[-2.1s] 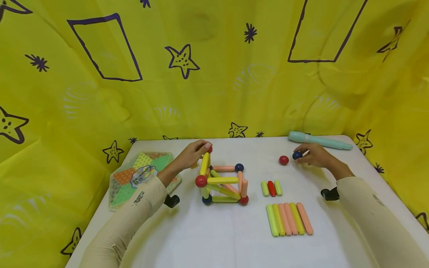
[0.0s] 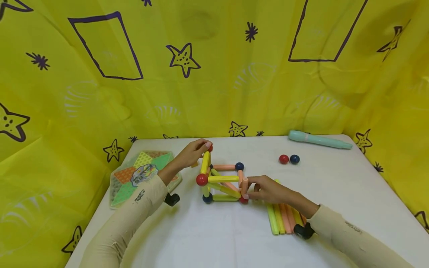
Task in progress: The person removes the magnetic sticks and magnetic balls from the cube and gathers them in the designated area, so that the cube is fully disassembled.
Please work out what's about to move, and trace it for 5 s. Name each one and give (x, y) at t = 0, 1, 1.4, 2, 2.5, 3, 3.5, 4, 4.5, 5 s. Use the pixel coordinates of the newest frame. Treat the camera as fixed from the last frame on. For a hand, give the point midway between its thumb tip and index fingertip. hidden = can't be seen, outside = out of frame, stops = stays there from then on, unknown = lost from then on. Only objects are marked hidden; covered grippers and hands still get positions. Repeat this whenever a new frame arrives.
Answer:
long pink magnetic stick: (245, 187) (246, 180) (255, 173) (275, 172) (290, 182) (310, 201) (313, 215) (309, 215) stops
right hand: (247, 196) (247, 188) (257, 185) (276, 172) (292, 181) (313, 201) (315, 213) (309, 214) (294, 190) (230, 184)

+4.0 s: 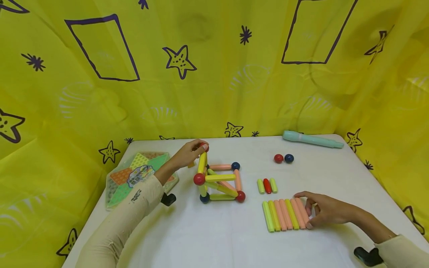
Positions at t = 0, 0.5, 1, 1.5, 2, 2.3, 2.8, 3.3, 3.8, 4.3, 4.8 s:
long yellow magnetic stick: (221, 177) (221, 177) (221, 177) (217, 178) (216, 177) (217, 178) (245, 176) (292, 184) (314, 204) (309, 211) (307, 214)
right hand: (303, 211) (289, 187) (227, 182) (212, 181) (213, 185) (212, 184) (239, 181) (286, 173) (309, 201) (307, 205) (305, 208)

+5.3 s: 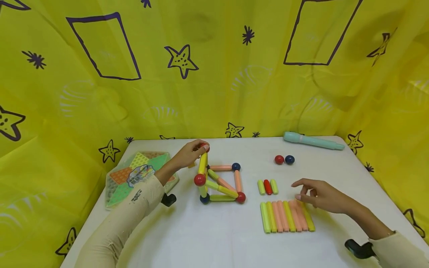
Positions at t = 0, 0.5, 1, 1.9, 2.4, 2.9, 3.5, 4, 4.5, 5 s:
long yellow magnetic stick: (227, 191) (227, 191) (224, 189) (234, 183) (236, 184) (236, 176) (266, 184) (309, 201) (316, 212) (311, 210)
right hand: (297, 193) (235, 189) (220, 191) (234, 191) (238, 194) (239, 178) (268, 186) (310, 204) (317, 213) (316, 207)

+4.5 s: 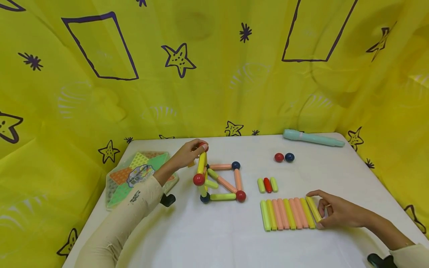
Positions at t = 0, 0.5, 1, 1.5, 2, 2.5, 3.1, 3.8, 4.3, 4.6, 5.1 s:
short lime green magnetic stick: (211, 184) (211, 184) (211, 184) (211, 184) (213, 183) (213, 183) (236, 175) (279, 178) (282, 183) (280, 184) (279, 186)
right hand: (317, 211) (316, 205) (263, 188) (210, 188) (207, 187) (206, 186) (234, 178) (279, 180) (281, 187) (281, 186) (274, 173)

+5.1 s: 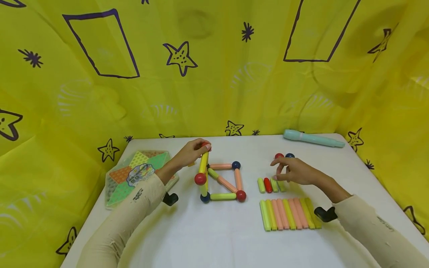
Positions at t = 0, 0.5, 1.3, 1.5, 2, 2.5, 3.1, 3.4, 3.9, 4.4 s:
magnetic stick and ball cube frame: (220, 179) (220, 179) (217, 174) (215, 171) (212, 176) stops
red magnetic ball: (200, 179) (200, 179) (210, 177) (222, 175) (233, 170) stops
left hand: (213, 146) (213, 146) (205, 147) (201, 152) (201, 170) (206, 174) stops
right hand: (275, 173) (224, 180) (243, 178) (243, 168) (230, 160) (237, 158) (232, 172) stops

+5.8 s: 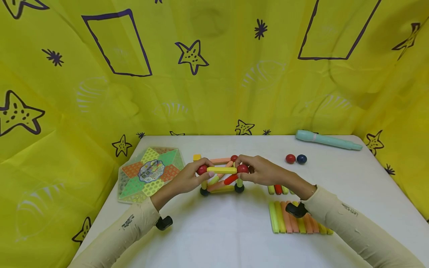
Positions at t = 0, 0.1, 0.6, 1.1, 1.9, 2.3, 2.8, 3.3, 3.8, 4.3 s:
red magnetic ball: (243, 170) (243, 170) (244, 170) (245, 169) (256, 160) (269, 158) (284, 162) (313, 158) (315, 159) (318, 158)
short red magnetic stick: (231, 179) (231, 179) (231, 177) (232, 177) (253, 176) (275, 176) (301, 167) (323, 159) stops
right hand: (240, 174) (241, 174) (242, 175) (242, 173) (256, 161) (268, 160) (284, 162) (311, 159) (314, 162) (318, 161)

